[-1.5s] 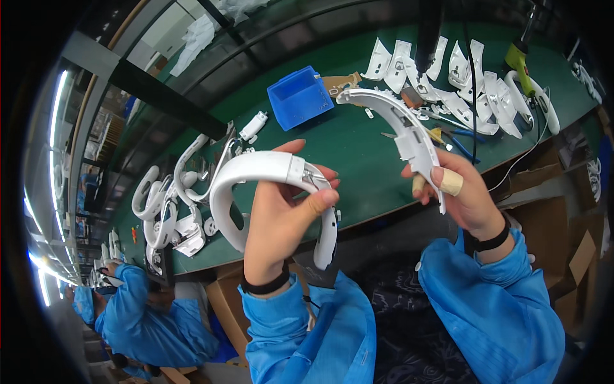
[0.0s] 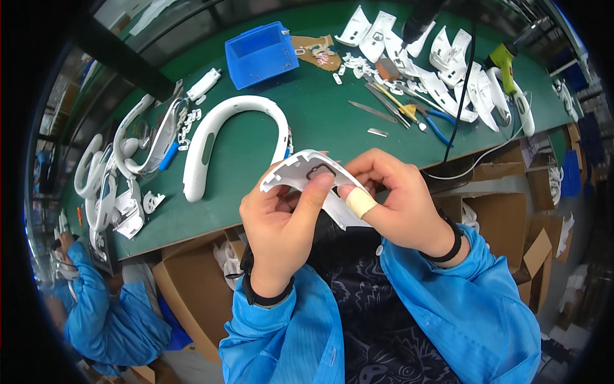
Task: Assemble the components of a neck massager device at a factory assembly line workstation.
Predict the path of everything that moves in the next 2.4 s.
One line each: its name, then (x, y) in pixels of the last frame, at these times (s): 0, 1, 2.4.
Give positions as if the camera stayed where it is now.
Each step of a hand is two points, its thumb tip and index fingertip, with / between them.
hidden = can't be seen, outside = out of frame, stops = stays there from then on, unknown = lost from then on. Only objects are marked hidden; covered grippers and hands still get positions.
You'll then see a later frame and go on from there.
curved white plastic cover: (321, 180) (326, 167) (345, 129)
left hand: (324, 178)/(315, 155) (320, 157)/(319, 154) (338, 108)/(336, 98)
right hand: (346, 191)/(344, 179) (341, 183)/(342, 170) (358, 129)/(352, 121)

